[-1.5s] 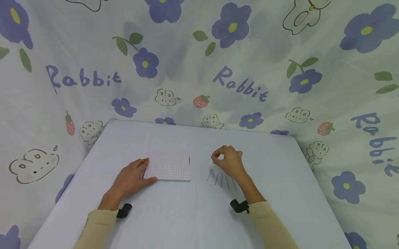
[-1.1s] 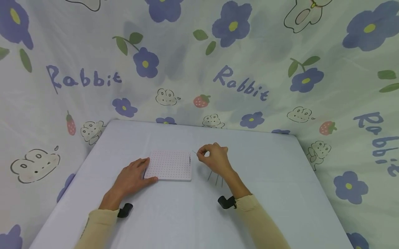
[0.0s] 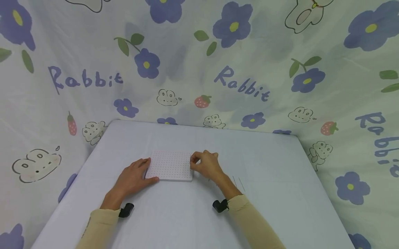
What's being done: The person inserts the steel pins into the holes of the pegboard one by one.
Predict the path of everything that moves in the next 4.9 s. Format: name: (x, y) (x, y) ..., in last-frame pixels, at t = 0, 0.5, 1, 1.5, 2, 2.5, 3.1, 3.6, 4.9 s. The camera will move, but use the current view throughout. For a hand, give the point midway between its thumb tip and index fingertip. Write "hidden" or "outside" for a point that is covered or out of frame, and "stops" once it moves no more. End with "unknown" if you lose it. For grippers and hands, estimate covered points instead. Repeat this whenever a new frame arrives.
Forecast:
right hand: (184, 164) (185, 165) (184, 166) (193, 160) (219, 157) (232, 166) (235, 180) (235, 185) (237, 187)

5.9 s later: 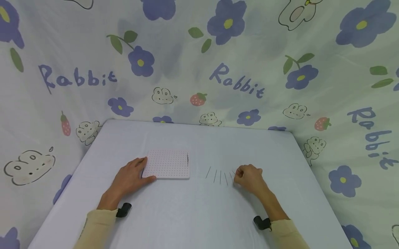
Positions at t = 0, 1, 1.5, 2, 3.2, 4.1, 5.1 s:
thin steel pin: (234, 174) (191, 160) (187, 160) stops
right hand: (231, 180) (186, 164) (182, 164) stops

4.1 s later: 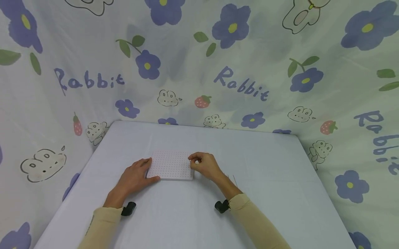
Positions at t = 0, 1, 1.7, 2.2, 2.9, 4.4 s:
right hand: (184, 163) (185, 165) (185, 165) (186, 166) (215, 161) (229, 182)

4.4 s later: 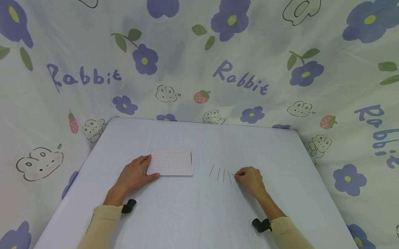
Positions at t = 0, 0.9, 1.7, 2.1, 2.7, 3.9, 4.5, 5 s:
thin steel pin: (234, 175) (232, 174) (211, 153) (199, 149) (192, 151) (191, 155) stops
right hand: (229, 178) (229, 179) (206, 155) (193, 150) (187, 151) (194, 149) (221, 163) (223, 177)

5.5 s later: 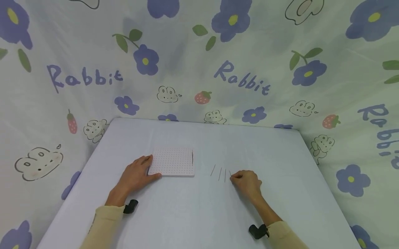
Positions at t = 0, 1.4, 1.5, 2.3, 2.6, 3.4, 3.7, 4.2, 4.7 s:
thin steel pin: (231, 175) (215, 145) (212, 141) (195, 148) stops
right hand: (225, 180) (211, 147) (207, 144) (188, 146) (187, 149) (187, 152) (187, 151) (189, 150) (203, 147)

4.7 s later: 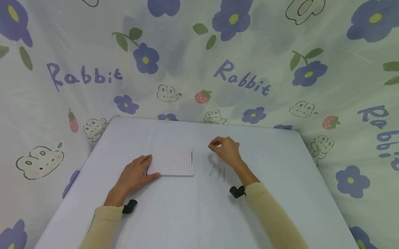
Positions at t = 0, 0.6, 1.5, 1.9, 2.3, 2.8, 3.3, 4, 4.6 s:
thin steel pin: (224, 175) (224, 175) (222, 172) (221, 168) (211, 152) (200, 146) (195, 148) (193, 150) (192, 150)
right hand: (203, 147) (218, 168) (219, 177) (218, 172) (206, 156) (195, 147) (189, 147) (186, 149) (196, 151)

